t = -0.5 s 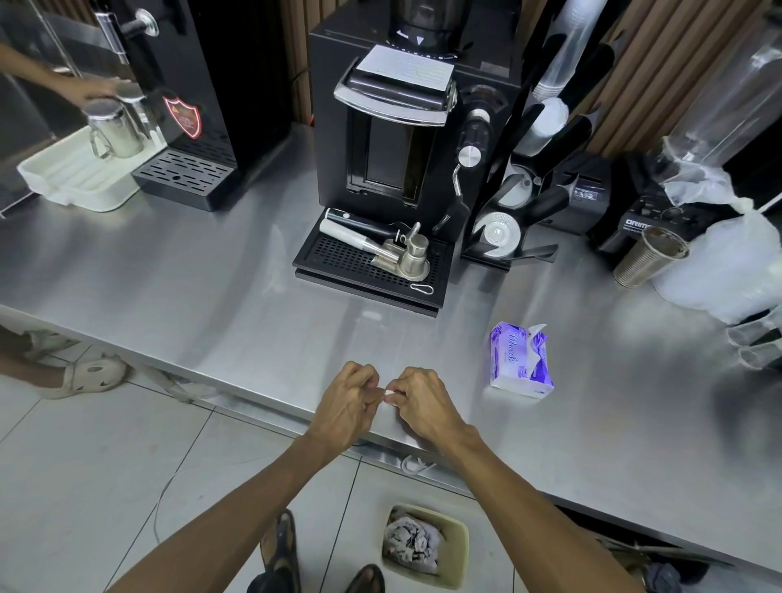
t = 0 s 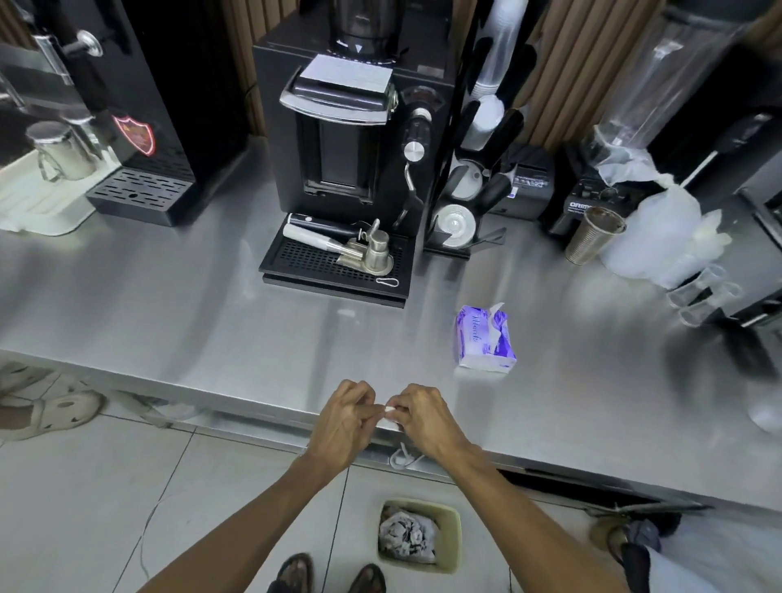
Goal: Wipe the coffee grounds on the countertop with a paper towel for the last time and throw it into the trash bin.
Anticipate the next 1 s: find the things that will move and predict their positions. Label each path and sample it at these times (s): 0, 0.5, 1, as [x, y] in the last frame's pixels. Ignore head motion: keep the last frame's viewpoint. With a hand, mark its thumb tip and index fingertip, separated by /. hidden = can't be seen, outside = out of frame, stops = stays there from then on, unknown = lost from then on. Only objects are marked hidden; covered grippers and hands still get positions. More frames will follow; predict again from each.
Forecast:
crumpled white paper towel: [389, 410] [444, 469] [452, 529]
left hand: [381, 414]/[384, 418] [433, 475]/[438, 468] [439, 531]/[444, 532]
right hand: [389, 409]/[386, 414] [442, 475]/[440, 465] [457, 539]/[454, 529]

